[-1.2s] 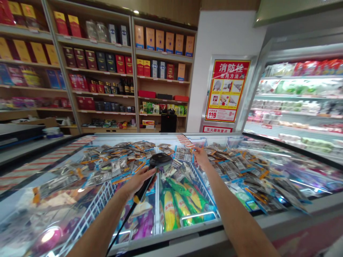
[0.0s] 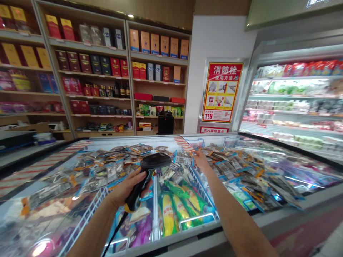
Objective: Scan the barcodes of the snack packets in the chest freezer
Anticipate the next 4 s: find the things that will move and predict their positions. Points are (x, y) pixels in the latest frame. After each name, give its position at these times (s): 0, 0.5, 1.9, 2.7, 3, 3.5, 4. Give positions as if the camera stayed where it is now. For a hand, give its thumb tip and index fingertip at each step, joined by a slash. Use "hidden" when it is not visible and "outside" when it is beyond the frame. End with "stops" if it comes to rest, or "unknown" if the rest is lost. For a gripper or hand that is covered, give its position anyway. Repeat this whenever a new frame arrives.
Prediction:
black and yellow barcode scanner: (145, 175) (142, 173) (143, 173) (148, 176) (150, 176) (158, 168) (194, 154)
clear snack packet with blue edge: hidden hidden (170, 159) (183, 156) (181, 157) hidden hidden
left hand: (147, 174)/(147, 178) (146, 170)/(147, 178) (149, 168)/(147, 177) (153, 173)/(152, 182) (155, 175)/(154, 181) (163, 164)/(163, 175) (200, 167)/(194, 155)

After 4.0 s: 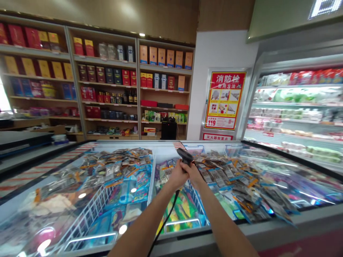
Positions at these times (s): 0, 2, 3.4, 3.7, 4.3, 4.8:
black and yellow barcode scanner: (185, 160) (230, 167) (174, 182) stops
left hand: (190, 173)/(186, 161) (192, 165)/(190, 162) (140, 172)/(133, 158) (142, 172)/(135, 158) (143, 172)/(141, 162) (144, 166)/(145, 166)
right hand: (183, 164)/(180, 163) (230, 162)/(227, 164) (173, 174)/(169, 180) (174, 174)/(170, 180) (173, 175)/(170, 182) (173, 173)/(167, 179)

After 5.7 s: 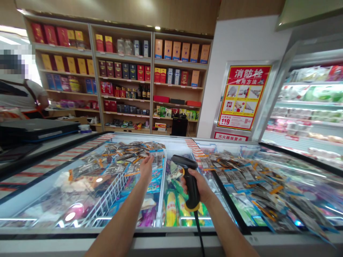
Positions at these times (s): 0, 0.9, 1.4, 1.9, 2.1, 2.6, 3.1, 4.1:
black and yellow barcode scanner: (189, 177) (191, 179) (189, 181) (189, 181) (191, 180) (235, 171) (238, 174) (200, 176)
clear snack packet with blue edge: (152, 157) (158, 165) (157, 161) (156, 156) (156, 155) (186, 157) (207, 165) hidden
left hand: (153, 157)/(155, 156) (158, 166)/(157, 163) (159, 164)/(160, 164) (160, 163)/(160, 162) (159, 163)/(160, 162) (187, 163)/(187, 162) (212, 170)/(212, 175) (167, 166)/(162, 162)
right hand: (189, 169)/(185, 178) (190, 172)/(185, 176) (187, 172)/(182, 177) (188, 171)/(182, 177) (189, 170)/(183, 175) (235, 164)/(230, 165) (239, 168)/(234, 170) (199, 166)/(195, 172)

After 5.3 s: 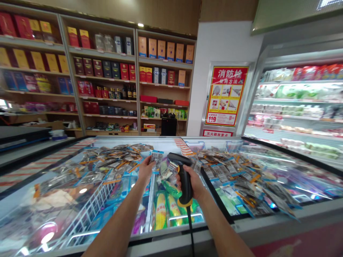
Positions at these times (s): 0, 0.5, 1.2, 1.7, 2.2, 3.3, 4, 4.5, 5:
black and yellow barcode scanner: (184, 176) (197, 170) (221, 169) (185, 173) (164, 181) (212, 167) (207, 173) (170, 172) (127, 172)
clear snack packet with blue edge: (156, 159) (161, 161) (192, 163) hidden hidden hidden hidden hidden hidden
clear snack packet with orange edge: hidden hidden hidden (111, 172) (131, 171) (180, 166) (195, 171) hidden hidden
left hand: (156, 162)/(155, 155) (160, 163)/(159, 155) (193, 166)/(190, 157) (123, 167)/(122, 161) (132, 174)/(129, 166) (177, 167)/(174, 158) (159, 167)/(158, 158) (143, 171)/(146, 170) unknown
right hand: (184, 165)/(178, 172) (198, 162)/(193, 165) (221, 162)/(216, 164) (184, 164)/(181, 169) (162, 171)/(158, 177) (211, 160)/(208, 165) (205, 165)/(202, 169) (168, 163)/(166, 169) (132, 160)/(131, 166)

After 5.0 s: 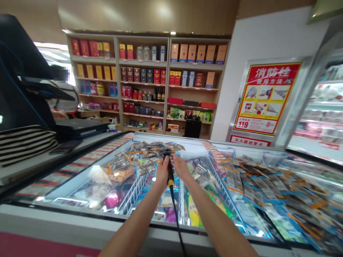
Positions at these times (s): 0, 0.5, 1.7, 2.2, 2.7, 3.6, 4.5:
black and yellow barcode scanner: (169, 166) (105, 163) (138, 163) (145, 167) (146, 165) (193, 161) (197, 166)
pile of snack packets: (146, 156) (154, 155) (171, 166) (178, 165) (177, 167) (191, 159) (191, 159)
clear snack packet with white label: hidden hidden hidden hidden hidden (218, 166) (225, 157)
right hand: (174, 155)/(170, 161) (113, 164)/(116, 151) (162, 143)/(163, 139) (165, 148)/(165, 149) (190, 145)/(190, 147) (222, 167)/(221, 165) (226, 164)/(226, 161)

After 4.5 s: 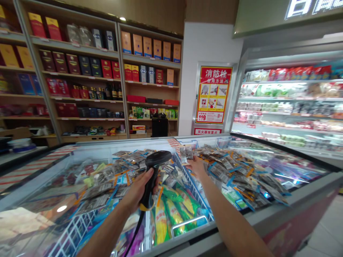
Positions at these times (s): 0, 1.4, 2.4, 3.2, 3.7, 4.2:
black and yellow barcode scanner: (152, 176) (137, 171) (144, 175) (142, 172) (137, 171) (139, 172)
clear snack packet with orange edge: hidden (173, 162) (181, 154) hidden hidden hidden
left hand: (155, 170)/(159, 175) (141, 163)/(143, 172) (148, 168)/(150, 178) (146, 165)/(146, 174) (141, 164)/(142, 175) (142, 165)/(146, 174)
right hand: (187, 160)/(188, 157) (177, 159)/(176, 161) (185, 162)/(186, 158) unknown

